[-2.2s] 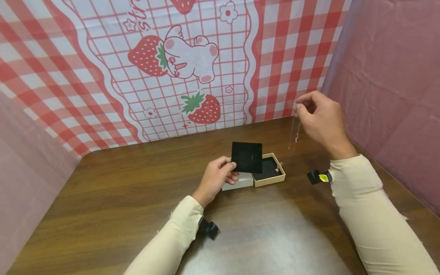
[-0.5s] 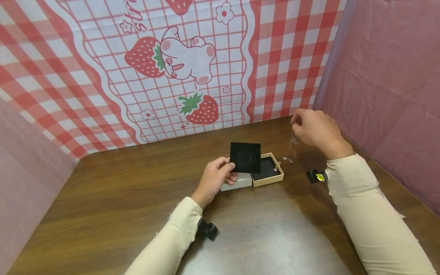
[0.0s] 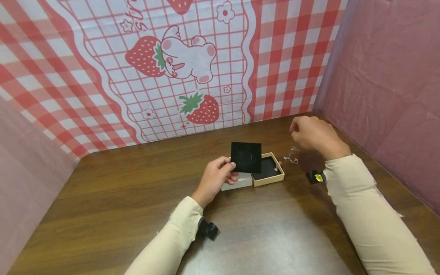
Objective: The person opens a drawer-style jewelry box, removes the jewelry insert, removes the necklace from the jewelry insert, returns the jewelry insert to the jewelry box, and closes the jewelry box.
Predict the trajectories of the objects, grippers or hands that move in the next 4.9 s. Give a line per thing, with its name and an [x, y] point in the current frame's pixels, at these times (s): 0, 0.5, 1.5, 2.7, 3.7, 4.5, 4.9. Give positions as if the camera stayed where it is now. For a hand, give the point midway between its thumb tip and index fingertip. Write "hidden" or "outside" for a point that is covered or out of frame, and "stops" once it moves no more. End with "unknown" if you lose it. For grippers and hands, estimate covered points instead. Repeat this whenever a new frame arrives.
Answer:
left hand: [240, 165] [240, 165] [240, 165] [240, 165] [240, 165] [238, 153] [243, 160]
right hand: [296, 133] [295, 137] [295, 144] [284, 152] [284, 156] stops

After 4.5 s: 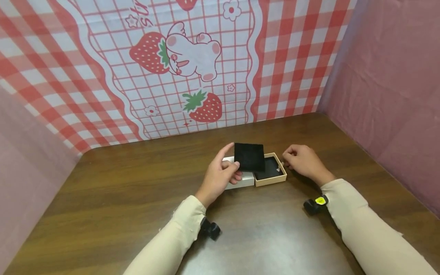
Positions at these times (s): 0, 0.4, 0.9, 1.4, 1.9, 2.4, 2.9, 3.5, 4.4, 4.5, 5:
black square jewelry insert: [249, 157] [250, 160] [250, 161] [252, 162] [254, 164] [255, 164] [255, 164] [257, 165] [261, 166] stops
left hand: [241, 153] [246, 160] [246, 161] [249, 161] [252, 161] [250, 160] [250, 160] [256, 163] [263, 170] stops

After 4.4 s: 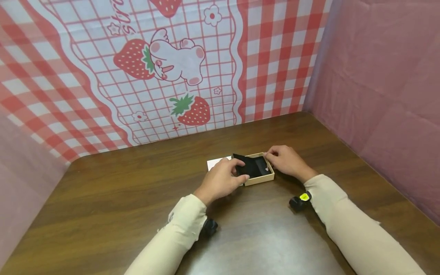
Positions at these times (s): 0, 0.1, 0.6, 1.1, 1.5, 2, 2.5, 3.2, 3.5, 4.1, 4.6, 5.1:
black square jewelry insert: [247, 166] [249, 165] [251, 166] [253, 165] stops
left hand: [250, 170] [251, 171] [251, 171] [252, 172] [254, 171] [254, 171] [255, 173] [257, 175] [257, 175] [257, 175] [257, 175] [253, 166]

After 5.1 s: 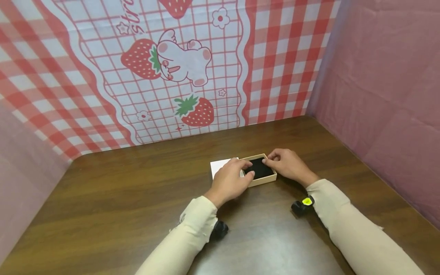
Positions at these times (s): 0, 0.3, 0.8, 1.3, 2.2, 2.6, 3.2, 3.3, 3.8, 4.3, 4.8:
left hand: [257, 168] [255, 167] [242, 166] [236, 168] [237, 174] [237, 175] [237, 175] [237, 174] [237, 174] [237, 173] [233, 171]

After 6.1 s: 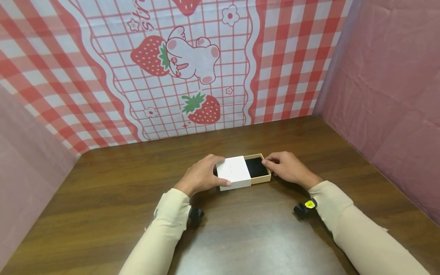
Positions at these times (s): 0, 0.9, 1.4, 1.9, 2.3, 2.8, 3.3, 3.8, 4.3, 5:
right hand: [266, 163] [265, 165] [263, 166] [262, 167] [260, 167] [258, 167] [257, 167] stops

